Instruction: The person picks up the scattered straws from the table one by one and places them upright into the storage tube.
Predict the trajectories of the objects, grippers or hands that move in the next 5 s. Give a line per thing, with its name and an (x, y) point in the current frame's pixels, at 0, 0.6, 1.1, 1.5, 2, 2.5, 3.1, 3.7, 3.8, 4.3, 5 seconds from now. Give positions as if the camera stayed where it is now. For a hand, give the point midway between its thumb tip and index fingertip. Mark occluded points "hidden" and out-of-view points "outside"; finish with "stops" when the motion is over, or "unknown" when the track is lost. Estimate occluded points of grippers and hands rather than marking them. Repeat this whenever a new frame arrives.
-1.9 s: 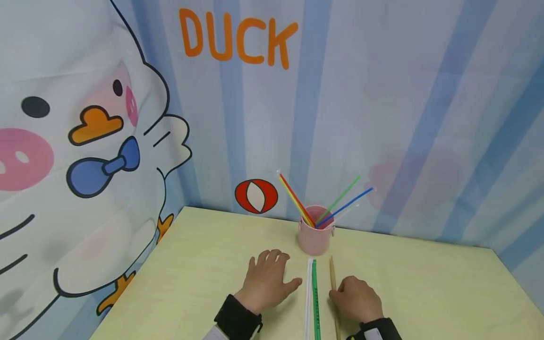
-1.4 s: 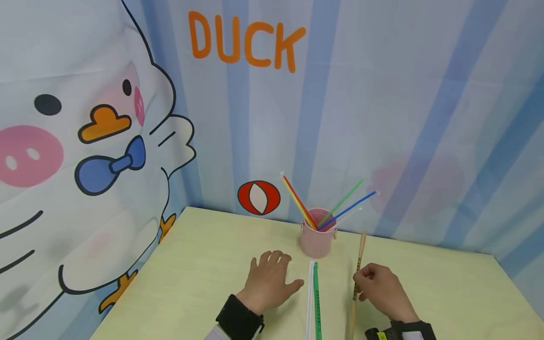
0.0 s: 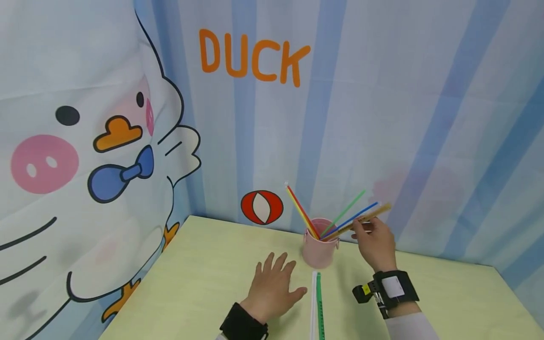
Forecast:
brown paper-wrapped straw: (356, 223) (344, 231) (344, 235) stops
white paper-wrapped straw: (314, 312) (314, 312) (314, 312) (313, 312) (305, 310) (297, 308) (293, 306) (285, 244) (285, 233) (292, 206) (304, 221)
left hand: (299, 270) (299, 271) (306, 282) (309, 296) (304, 299) (298, 297) (296, 301) (289, 246) (291, 235) (301, 207) (308, 219)
right hand: (349, 216) (338, 229) (341, 243) (345, 259) (346, 269) stops

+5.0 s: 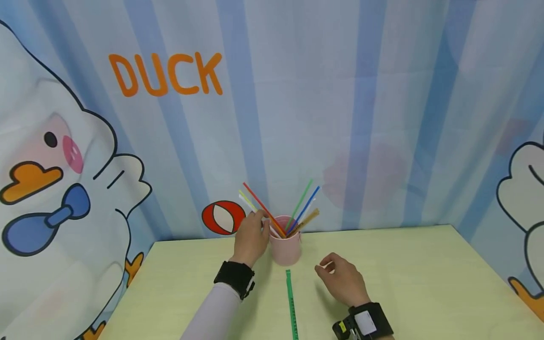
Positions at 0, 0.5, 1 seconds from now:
left hand: (269, 216) (271, 218) (258, 248)
right hand: (315, 259) (313, 260) (302, 272)

